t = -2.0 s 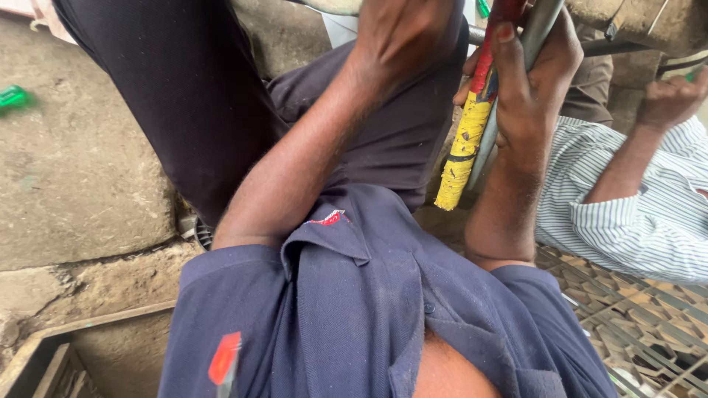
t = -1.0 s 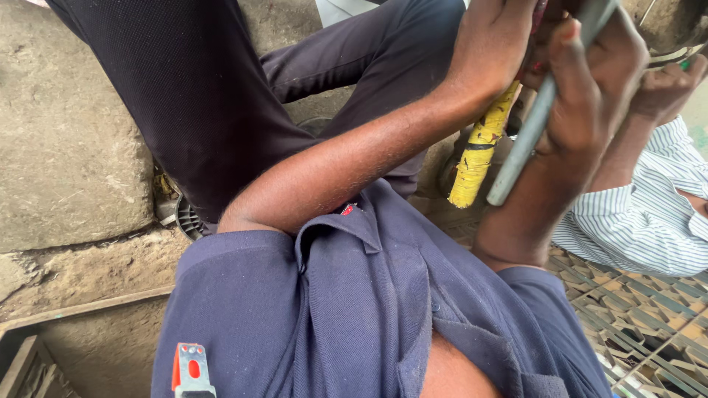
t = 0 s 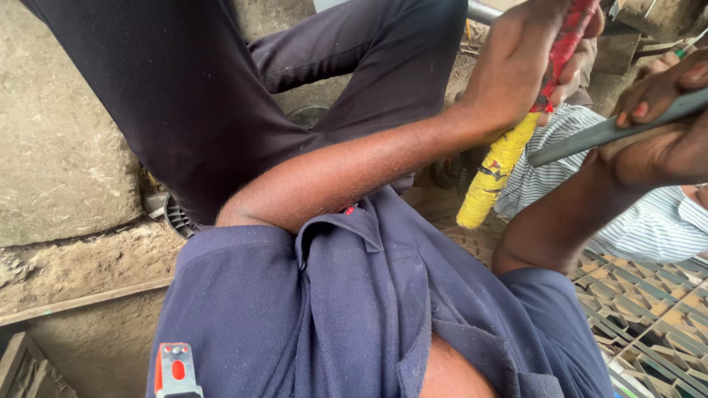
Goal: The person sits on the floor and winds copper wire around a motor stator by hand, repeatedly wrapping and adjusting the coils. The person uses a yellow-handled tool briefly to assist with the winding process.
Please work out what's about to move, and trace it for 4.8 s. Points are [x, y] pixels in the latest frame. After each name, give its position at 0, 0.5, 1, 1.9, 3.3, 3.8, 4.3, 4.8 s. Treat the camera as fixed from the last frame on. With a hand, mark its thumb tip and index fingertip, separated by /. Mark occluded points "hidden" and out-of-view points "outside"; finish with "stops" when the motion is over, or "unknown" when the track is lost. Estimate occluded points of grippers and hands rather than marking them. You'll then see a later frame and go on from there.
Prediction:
hammer with yellow and red taped handle: [535, 108] [522, 97] [507, 100] [519, 94] [545, 127] [480, 109] hidden hidden
grey pipe: [642, 119] [656, 133] [667, 154] [681, 140] [517, 175] [464, 128] hidden hidden
left hand: outside/[577, 46] outside/[581, 11] [540, 1]/[561, 40] outside/[592, 14] outside outside outside outside
right hand: outside/[681, 87] outside/[683, 98] outside/[665, 80] outside/[685, 77] [533, 125]/[542, 124] [460, 102]/[460, 99] [468, 105]/[476, 104] [690, 70]/outside

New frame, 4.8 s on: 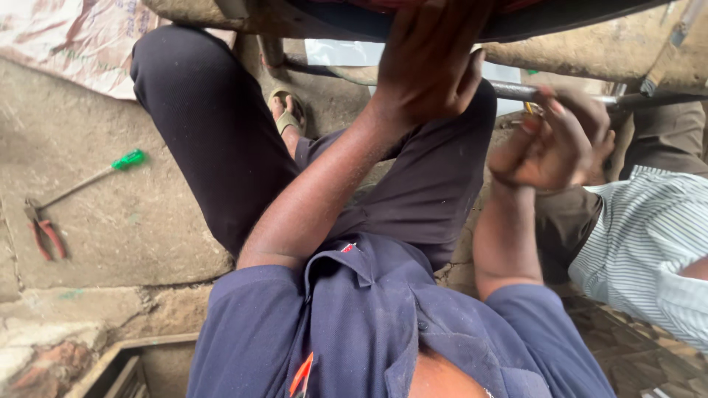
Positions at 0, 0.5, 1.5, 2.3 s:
left hand: [474, 55]/outside [464, 55]/outside [463, 47]/[481, 4] [459, 48]/[476, 7]
right hand: [537, 112]/[554, 99] [499, 36]/[515, 18] [500, 2]/outside [498, 3]/outside

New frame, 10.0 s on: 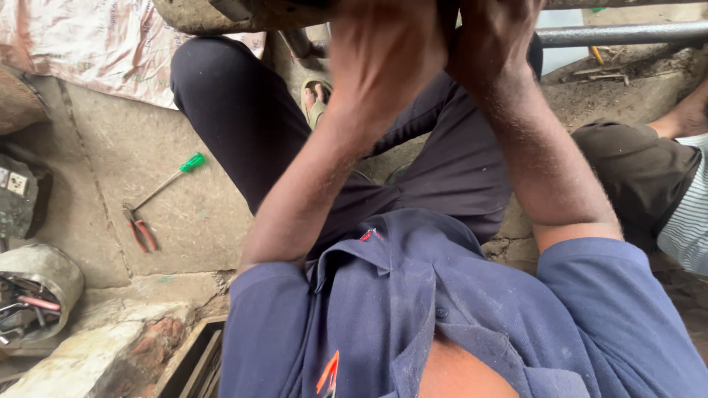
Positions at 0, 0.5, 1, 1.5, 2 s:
left hand: [414, 1]/[413, 17] outside outside outside outside

